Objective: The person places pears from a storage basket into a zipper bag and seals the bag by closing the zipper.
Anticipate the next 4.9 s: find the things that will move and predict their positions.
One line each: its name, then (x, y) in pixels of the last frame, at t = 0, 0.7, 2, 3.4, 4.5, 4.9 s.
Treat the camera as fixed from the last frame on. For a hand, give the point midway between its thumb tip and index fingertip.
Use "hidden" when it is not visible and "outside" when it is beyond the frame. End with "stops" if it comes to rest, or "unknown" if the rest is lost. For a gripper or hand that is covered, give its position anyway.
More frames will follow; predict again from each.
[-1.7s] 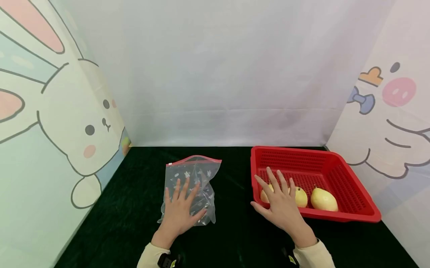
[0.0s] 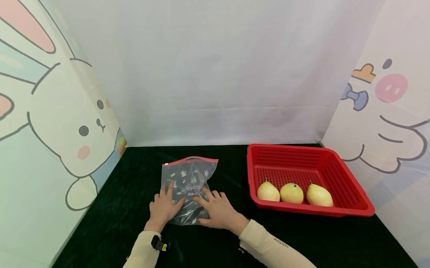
clear zipper bag with red seal: (187, 190) (191, 187) (204, 165) (214, 156) (214, 168) (207, 170)
left hand: (175, 193) (173, 190) (184, 181) (175, 163) (192, 163) (184, 161)

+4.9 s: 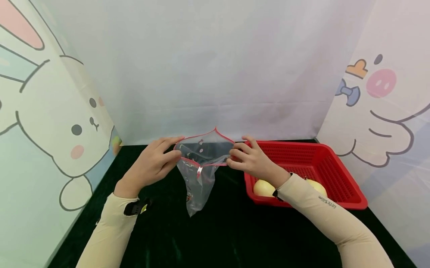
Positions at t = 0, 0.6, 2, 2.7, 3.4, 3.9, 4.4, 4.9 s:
clear zipper bag with red seal: (202, 168) (187, 181) (195, 189) stops
yellow pear: (264, 189) (264, 189) (264, 189) (264, 189) (262, 188) (262, 187) (262, 184) (264, 175)
left hand: (179, 159) (185, 165) (203, 180) stops
right hand: (230, 161) (223, 184) (242, 181) (259, 188) (261, 188) (260, 189) (260, 187) (263, 179)

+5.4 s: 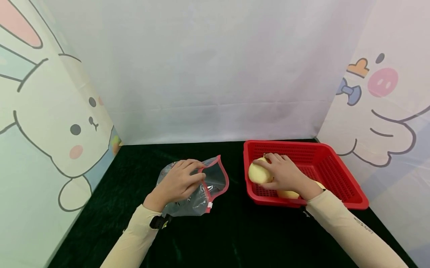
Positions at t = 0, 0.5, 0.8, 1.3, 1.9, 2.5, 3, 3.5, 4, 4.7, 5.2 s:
yellow pear: (260, 172) (247, 173) (236, 177) (224, 180) (220, 181) (216, 187) (214, 190) (214, 185) (183, 197) stops
left hand: (204, 181) (205, 181) (206, 182) (207, 184) (202, 175) (201, 171) (198, 169) (197, 171) (196, 171) (200, 171) (201, 171)
right hand: (258, 175) (245, 178) (234, 182) (220, 186) (215, 189) (214, 200) (214, 201) (217, 197) (220, 190) (222, 177) (232, 180)

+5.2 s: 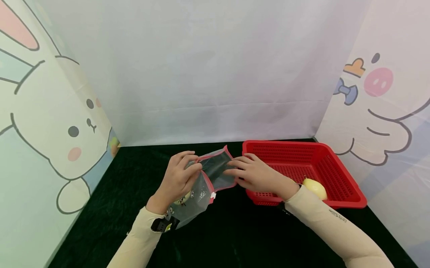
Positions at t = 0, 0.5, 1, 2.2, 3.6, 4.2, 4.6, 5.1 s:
yellow pear: (287, 189) (287, 189) (287, 189) (285, 188) (275, 170) (257, 166) (245, 166) (228, 168)
right hand: (231, 180) (250, 180) (271, 181) (282, 190) (272, 176) (255, 173) (244, 172) (226, 174)

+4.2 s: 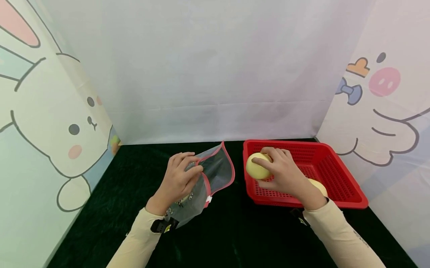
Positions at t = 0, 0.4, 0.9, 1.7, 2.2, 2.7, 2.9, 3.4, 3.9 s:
yellow pear: (259, 166) (247, 166) (230, 167) (221, 179) (222, 182) (221, 184) (203, 191) (199, 193) (199, 193)
right hand: (257, 173) (245, 172) (227, 173) (215, 187) (218, 190) stops

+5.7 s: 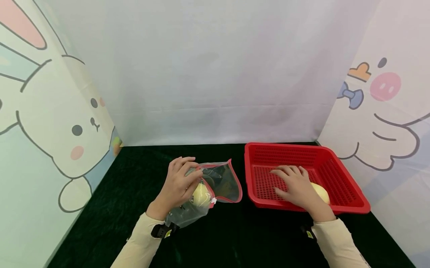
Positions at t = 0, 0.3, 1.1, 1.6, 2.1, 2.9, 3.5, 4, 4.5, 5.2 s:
yellow pear: (320, 194) (318, 193) (314, 192) (314, 192) (313, 192) (309, 180) (298, 170) (278, 171) (256, 175) (230, 180)
right hand: (275, 182) (289, 182) (308, 186) (311, 189) (311, 193) (304, 183) (294, 175) (274, 176) (251, 180) (226, 191)

